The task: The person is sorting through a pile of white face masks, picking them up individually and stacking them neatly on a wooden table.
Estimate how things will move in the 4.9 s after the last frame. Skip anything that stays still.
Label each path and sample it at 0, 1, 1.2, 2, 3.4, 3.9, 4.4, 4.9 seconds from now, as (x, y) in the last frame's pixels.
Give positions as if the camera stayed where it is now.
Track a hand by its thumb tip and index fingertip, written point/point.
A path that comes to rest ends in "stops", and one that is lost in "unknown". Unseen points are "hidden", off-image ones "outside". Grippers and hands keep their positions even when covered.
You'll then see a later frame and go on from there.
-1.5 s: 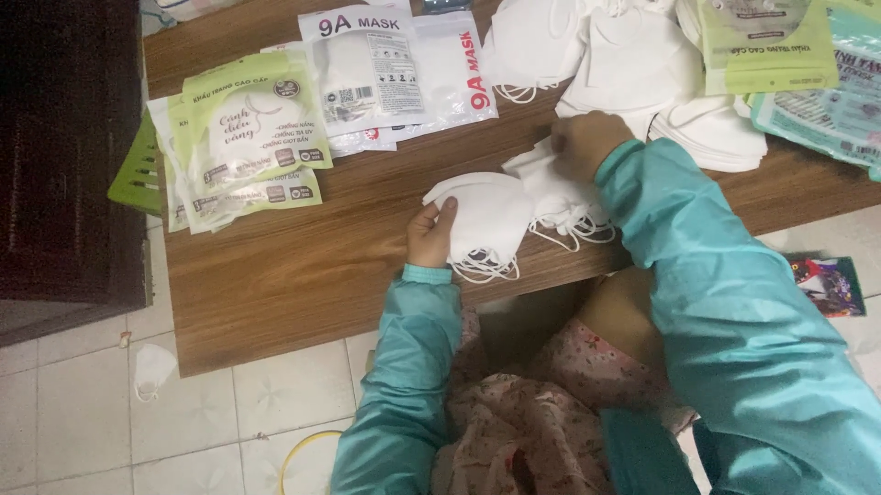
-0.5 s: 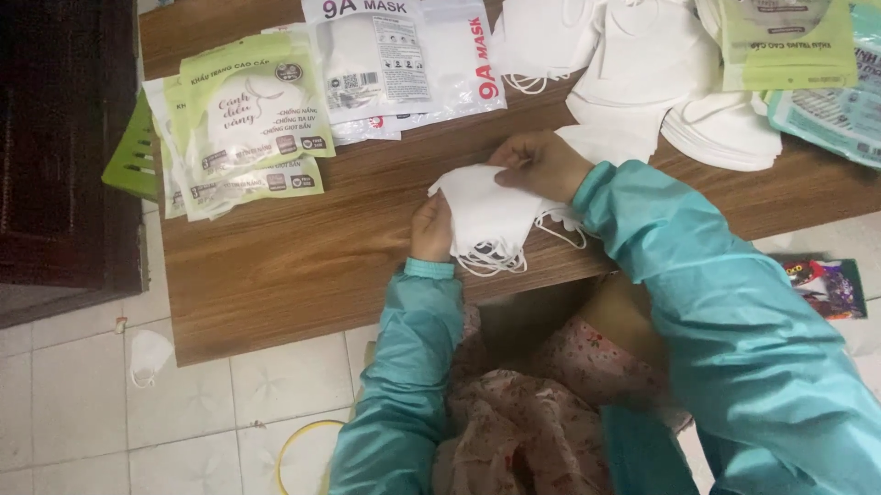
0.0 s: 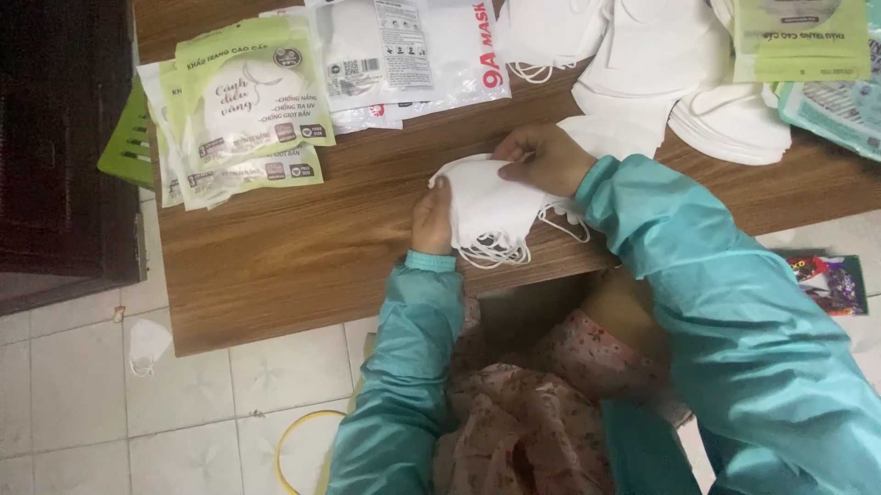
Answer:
white face mask: hidden (561, 165) (570, 155) (495, 193) hidden hidden hidden hidden
white face mask: hidden hidden hidden hidden (571, 168) (571, 167) (567, 138) (530, 115)
left hand: (440, 181)/(455, 180) (452, 187)/(454, 181) (452, 187)/(455, 180) (443, 185)/(451, 179) (440, 182)/(447, 178) (444, 184)/(451, 182) (451, 189)/(458, 185) (456, 190)/(462, 184)
right hand: (505, 173)/(500, 158) (582, 157)/(577, 130) (585, 137)/(578, 109) (505, 186)/(511, 178) (583, 157)/(580, 130) (577, 158)/(575, 138) (581, 112)/(582, 93) (558, 97)/(562, 83)

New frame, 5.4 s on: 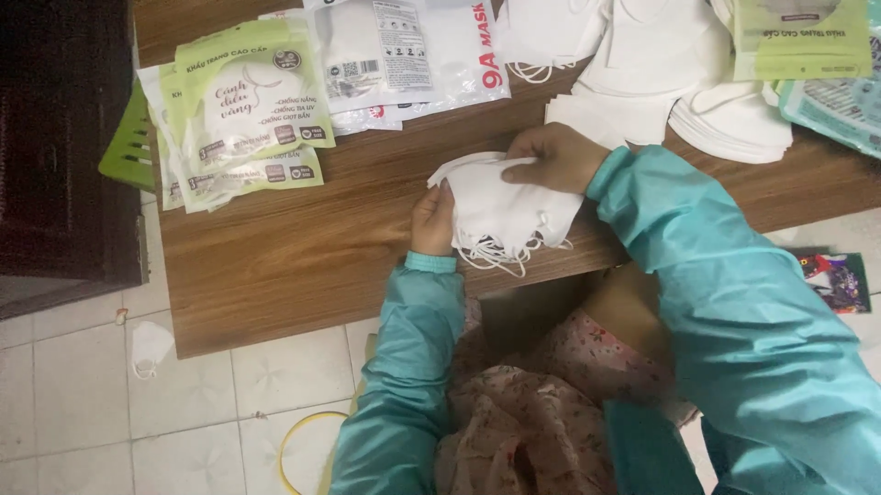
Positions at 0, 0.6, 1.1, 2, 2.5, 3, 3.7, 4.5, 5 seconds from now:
stack of white face masks: (487, 209) (485, 208) (488, 202) (491, 206) (493, 206) (492, 199) (493, 198) (486, 195) (451, 195)
white face mask: (512, 201) (510, 197) (540, 133) (504, 198) (501, 199) hidden hidden hidden hidden
left hand: (440, 186)/(452, 180) (445, 183)/(454, 179) (451, 185)/(457, 181) (449, 181)/(456, 177) (461, 184)/(462, 180) (456, 188)/(458, 179) (457, 188)/(458, 179) (437, 179)/(437, 165) (399, 194)/(393, 176)
right hand: (508, 177)/(510, 169) (510, 165)/(510, 160) (548, 91)/(545, 88) (497, 173)/(493, 168) (498, 160)/(497, 157) (559, 141)/(565, 102) (571, 134)/(564, 114) (577, 117)/(571, 100) (488, 176)/(503, 128)

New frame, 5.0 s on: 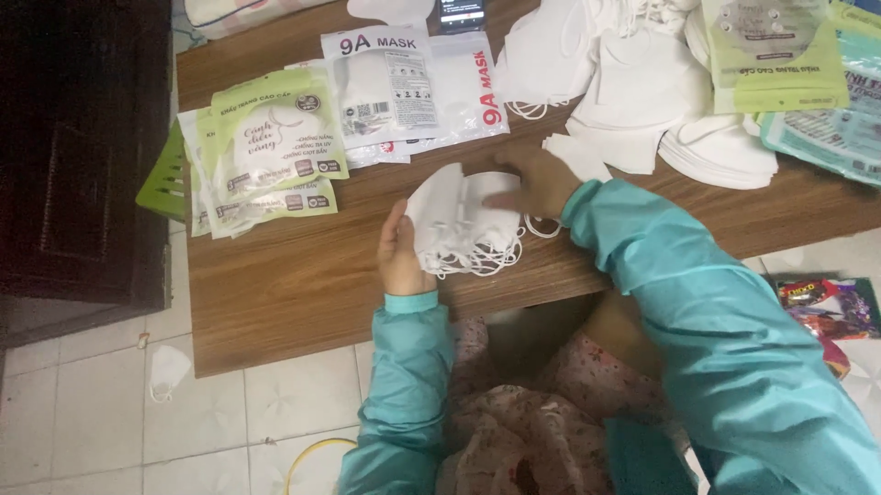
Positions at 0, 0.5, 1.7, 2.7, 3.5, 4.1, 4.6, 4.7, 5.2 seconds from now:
stack of white face masks: (454, 220) (432, 223) (490, 215) stops
white face mask: hidden hidden (543, 133) (500, 222) hidden hidden hidden hidden hidden
white face mask: hidden hidden hidden (566, 172) (570, 158) (508, 223) (508, 225) (507, 224) hidden
left hand: (406, 219)/(400, 203) (395, 227)/(393, 210) (462, 207)/(465, 197) (460, 212)/(465, 210) (464, 211)/(464, 207) (456, 207)/(467, 205) (462, 209)/(473, 212) (460, 210)/(471, 210) (452, 208)/(461, 204)
right hand: (489, 202)/(502, 159) (485, 220)/(491, 177) (573, 138)/(576, 128) (565, 178)/(576, 132) (586, 130)/(587, 118) (505, 200)/(505, 196) (497, 202)/(498, 199) (503, 199)/(505, 193) (567, 175)/(577, 145)

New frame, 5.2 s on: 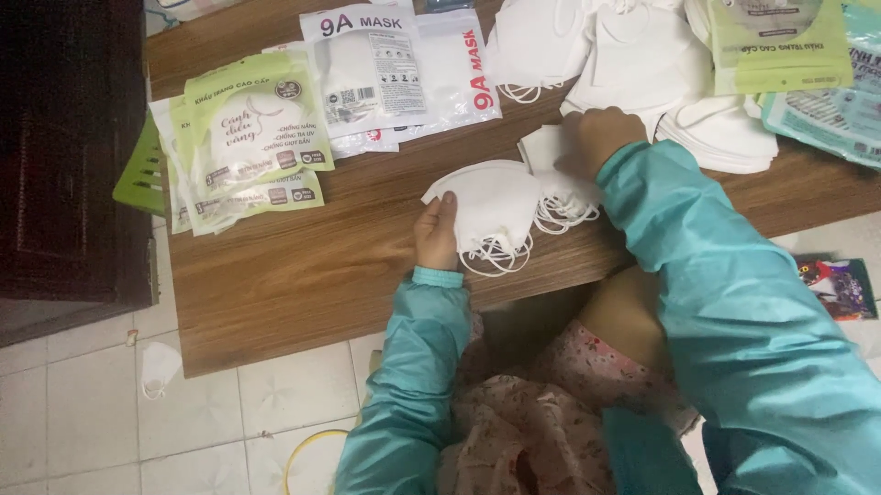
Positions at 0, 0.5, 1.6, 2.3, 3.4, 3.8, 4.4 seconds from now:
white face mask: (556, 159) (564, 146) (500, 212) (498, 217) hidden hidden hidden
right hand: (564, 160)/(573, 129) (580, 112)/(575, 92) (496, 196)/(497, 186) (494, 193)/(491, 184) (561, 168)/(571, 124) (571, 162)/(567, 135) (568, 120)/(560, 109)

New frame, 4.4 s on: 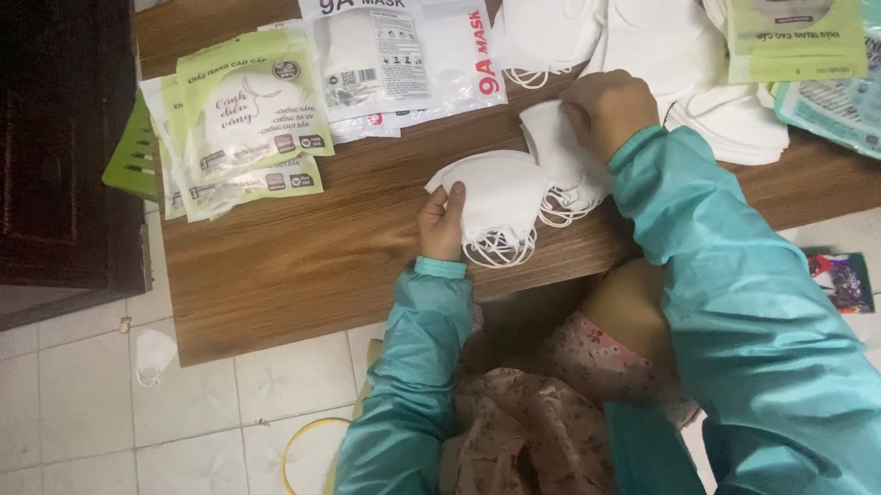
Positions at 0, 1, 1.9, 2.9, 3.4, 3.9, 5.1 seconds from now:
white face mask: (559, 144) (502, 197) hidden hidden hidden hidden hidden
white face mask: hidden hidden (559, 146) (519, 204) (522, 235) (521, 208) hidden
right hand: (575, 104)/(567, 92) (502, 162)/(496, 166) (580, 146)/(583, 117) (531, 171)/(529, 146) (511, 207)/(506, 176) (501, 173)/(496, 166) (561, 150)/(563, 129)

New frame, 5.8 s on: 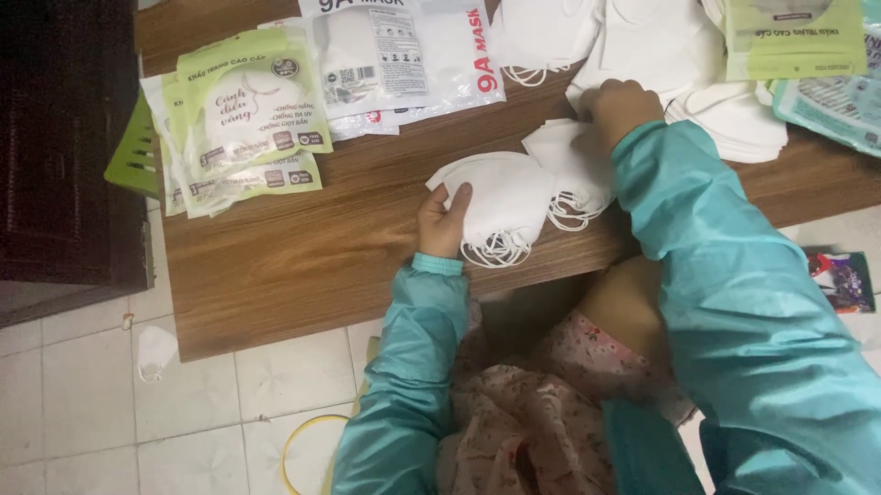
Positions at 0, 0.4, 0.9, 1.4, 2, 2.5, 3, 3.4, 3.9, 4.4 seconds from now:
white face mask: (570, 157) (571, 141) (522, 174) (508, 195) hidden hidden hidden hidden hidden hidden
white face mask: hidden hidden hidden hidden (565, 156) (567, 156) (554, 106) (506, 193) (510, 192) hidden
right hand: (588, 139)/(587, 118) (589, 104)/(585, 86) (538, 148)/(535, 139) (514, 173)/(515, 166) (562, 139)/(565, 122) (576, 143)/(583, 117) (576, 85)/(583, 71) (512, 175)/(509, 164) (538, 144)/(537, 138) (590, 147)/(594, 124)

